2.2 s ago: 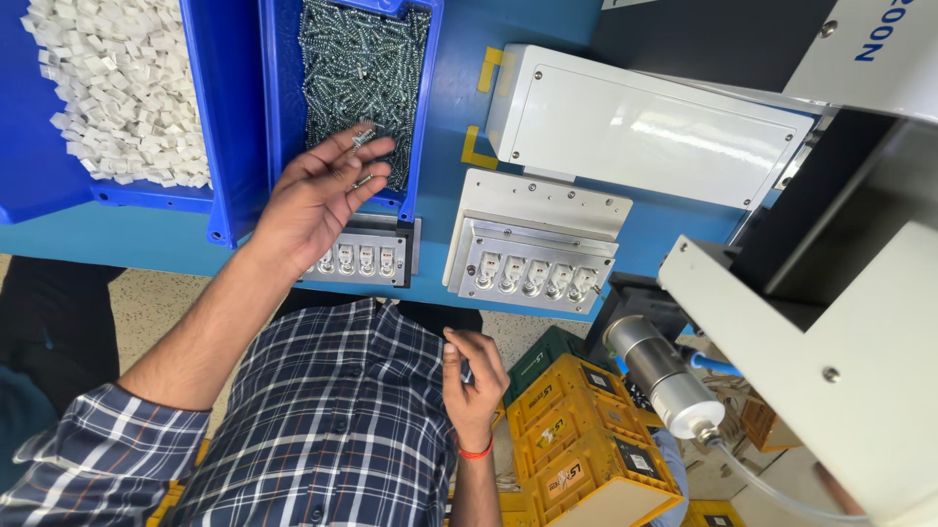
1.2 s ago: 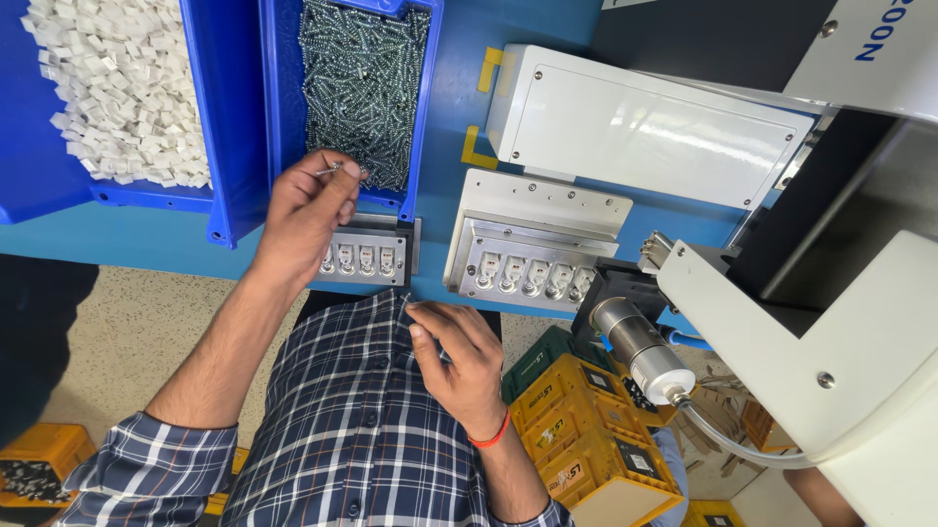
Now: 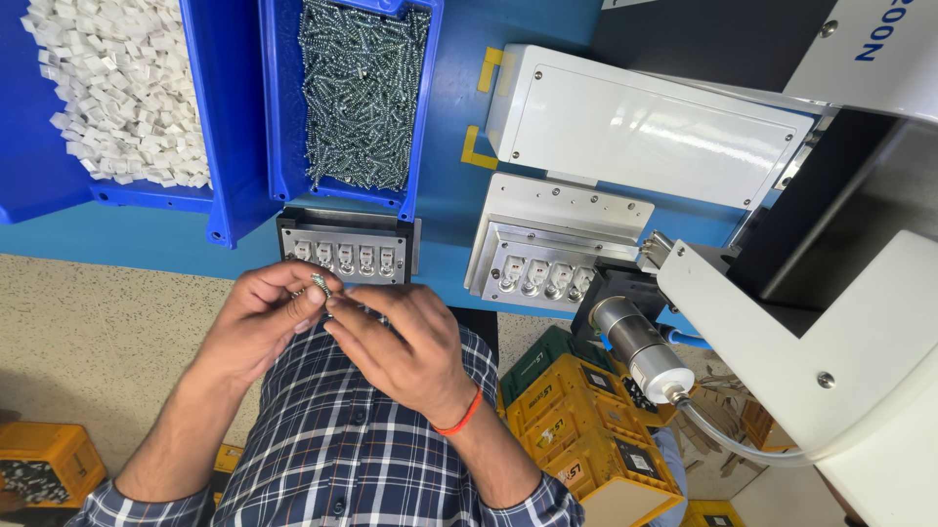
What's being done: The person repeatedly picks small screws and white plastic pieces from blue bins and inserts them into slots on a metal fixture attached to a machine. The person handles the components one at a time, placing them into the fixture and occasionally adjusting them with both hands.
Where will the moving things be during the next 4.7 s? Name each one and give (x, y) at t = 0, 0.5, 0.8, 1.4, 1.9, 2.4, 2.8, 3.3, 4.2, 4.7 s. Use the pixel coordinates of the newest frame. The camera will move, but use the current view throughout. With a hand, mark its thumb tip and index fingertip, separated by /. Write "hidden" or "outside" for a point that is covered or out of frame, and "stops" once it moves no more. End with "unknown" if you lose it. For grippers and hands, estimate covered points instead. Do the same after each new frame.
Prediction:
handful of small metal screws: (319, 284) (312, 298) (324, 282) (317, 286) (296, 288) (308, 293) (325, 295) (326, 283) (302, 294) (314, 296)
left hand: (318, 291)/(334, 287) (305, 285)/(318, 284) (312, 278)/(331, 276) (310, 285)/(326, 289) (293, 292)/(306, 287) (306, 294)/(318, 290) (320, 297)/(332, 293) (326, 294)/(339, 290) (308, 305)/(309, 291) (310, 304)/(318, 291)
right hand: (332, 331)/(340, 308) (339, 334)/(352, 323) (350, 310)/(360, 298) (357, 334)/(362, 316) (391, 272)/(390, 259) (396, 275)/(393, 262) (349, 312)/(350, 294) (329, 327)/(333, 310) (371, 272)/(367, 261) (326, 308)/(330, 297)

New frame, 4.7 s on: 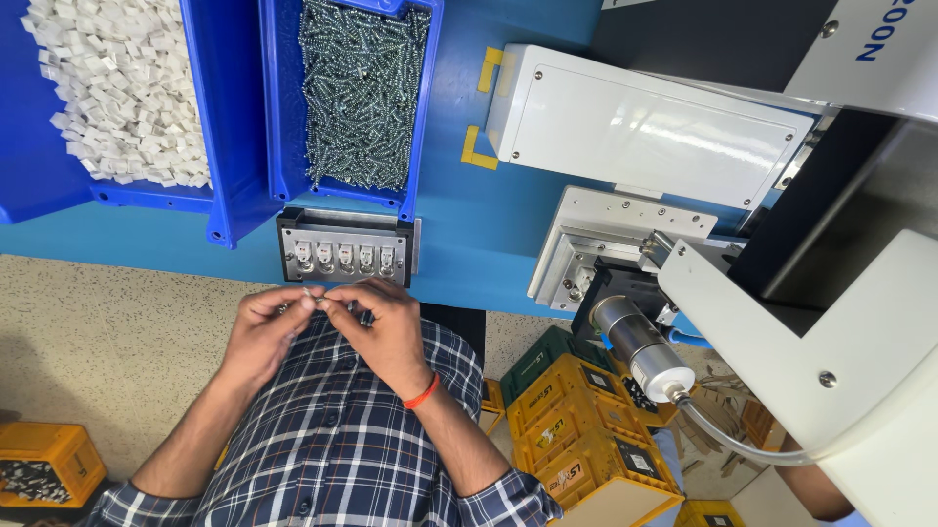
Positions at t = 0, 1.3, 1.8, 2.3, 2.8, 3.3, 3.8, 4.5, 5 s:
handful of small metal screws: (314, 296) (309, 290) (304, 290) (265, 297) (261, 300) (262, 297) (234, 289) hidden hidden
left hand: (310, 303)/(318, 290) (311, 298)/(322, 290) (301, 301)/(310, 283) (266, 303)/(270, 278) (262, 305)/(260, 273) (270, 308)/(274, 268) (238, 292)/(234, 264) (206, 242)/(119, 194) (191, 92)/(195, 94)
right hand: (326, 307)/(330, 297) (334, 285)/(336, 268) (320, 297)/(322, 289) (320, 275)/(320, 268) (320, 274)/(319, 263) (284, 311)/(282, 302) (304, 275)/(301, 266) (309, 306)/(309, 290) (356, 319)/(359, 305)

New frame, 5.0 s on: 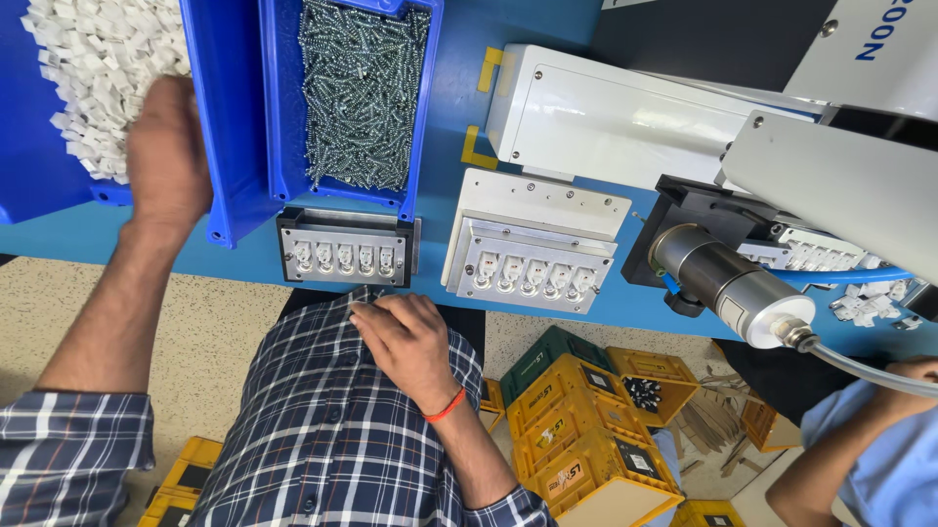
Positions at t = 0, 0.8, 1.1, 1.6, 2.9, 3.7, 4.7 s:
handful of small white plastic pieces: hidden (126, 139) (116, 124) (100, 100) (282, 303) (279, 297) (297, 298)
left hand: (187, 95)/(192, 96) (94, 113)/(114, 115) (201, 116)/(184, 112) (74, 78)/(90, 105) (273, 308)/(287, 290) (268, 296)/(286, 291) (283, 293)/(302, 294)
right hand: (353, 321)/(356, 307) (314, 332)/(319, 312) (303, 346)/(305, 326) (316, 340)/(320, 321) (382, 271)/(382, 259) (384, 266)/(384, 259) (389, 265)/(383, 256)

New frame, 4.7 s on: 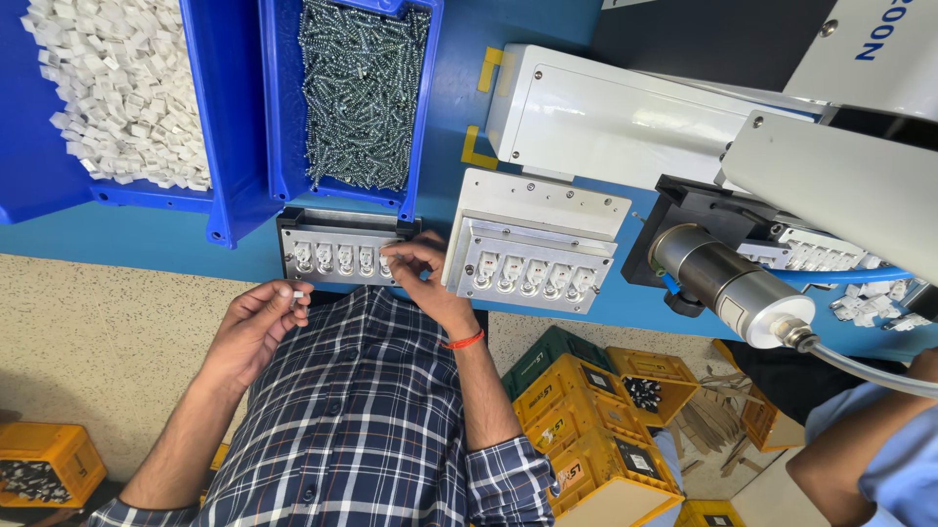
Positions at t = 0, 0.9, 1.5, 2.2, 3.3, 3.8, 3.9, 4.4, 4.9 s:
handful of small white plastic pieces: (298, 296) (308, 296) (309, 295) (328, 297) (307, 298) (292, 298) (286, 296) (279, 293) (288, 293)
left hand: (284, 290)/(303, 292) (295, 290)/(315, 291) (295, 291)/(309, 293) (346, 305)/(349, 307) (295, 295)/(314, 293) (291, 296)/(314, 285) (283, 293)/(303, 286) (265, 290)/(285, 290) (275, 293)/(290, 281)
right hand: (390, 263)/(385, 254) (385, 269)/(385, 256) (401, 249)/(410, 219) (351, 316)/(354, 300) (329, 301)/(337, 274) (353, 278)/(351, 267) (349, 274)/(348, 263) (348, 265)/(346, 263) (343, 262)/(341, 254)

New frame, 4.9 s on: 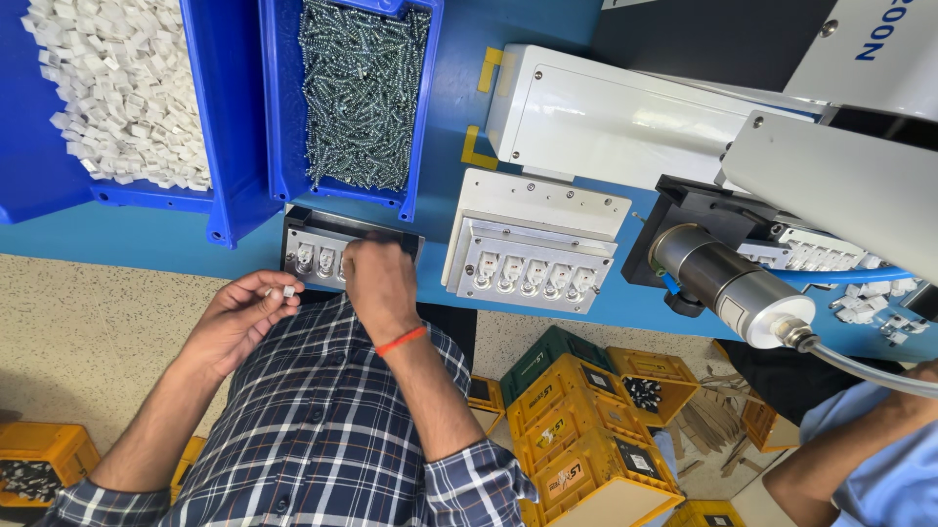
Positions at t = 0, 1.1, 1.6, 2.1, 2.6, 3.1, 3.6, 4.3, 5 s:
handful of small white plastic pieces: (289, 293) (260, 286) (251, 283) (250, 293) hidden hidden hidden hidden hidden
left hand: (276, 292)/(291, 281) (251, 284)/(271, 276) (242, 280)/(261, 277) (247, 291)/(259, 275) (132, 232)/(98, 211) (218, 269)/(219, 258) (293, 267)/(293, 241) (298, 258)/(303, 247) (304, 270)/(301, 245)
right hand: (343, 262)/(341, 253) (329, 260)/(326, 253) (327, 261)/(323, 256) (260, 308)/(255, 280) (312, 263)/(307, 251) (301, 258)/(301, 252) (302, 256)/(302, 251) (326, 269)/(326, 259) (329, 265)/(324, 251)

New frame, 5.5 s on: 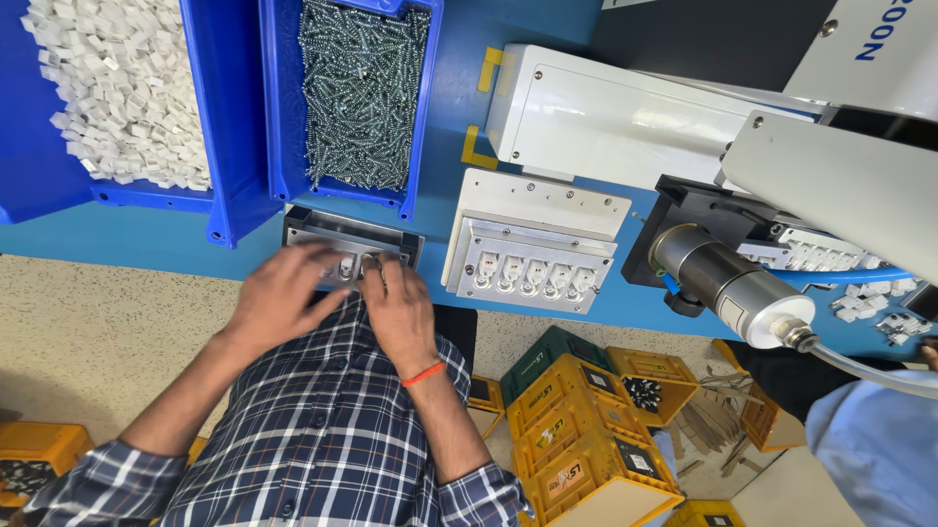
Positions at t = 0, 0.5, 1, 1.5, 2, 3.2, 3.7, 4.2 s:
bunch of white switch housings: (346, 265) (363, 269) (262, 293) (30, 258) hidden hidden hidden hidden
five-slot metal fixture plate: (535, 274) (535, 274) (535, 274) (535, 274) (535, 274) (413, 320) (362, 267) (351, 264)
five-slot metal fixture plate: hidden hidden hidden hidden hidden hidden (597, 348) (527, 274)
left hand: (340, 291)/(332, 259) (340, 285)/(348, 265) (232, 279)/(256, 279) (22, 246)/(22, 240) (21, 250)/(26, 253) (364, 322)/(393, 286) (335, 277)/(360, 237) (301, 283)/(313, 209)
right hand: (365, 289)/(373, 266) (382, 288)/(388, 268) (296, 359)/(299, 357) (224, 315)/(206, 287) (366, 274)/(360, 239) (713, 267)/(722, 256) (585, 358)/(608, 314) (518, 306)/(523, 234)

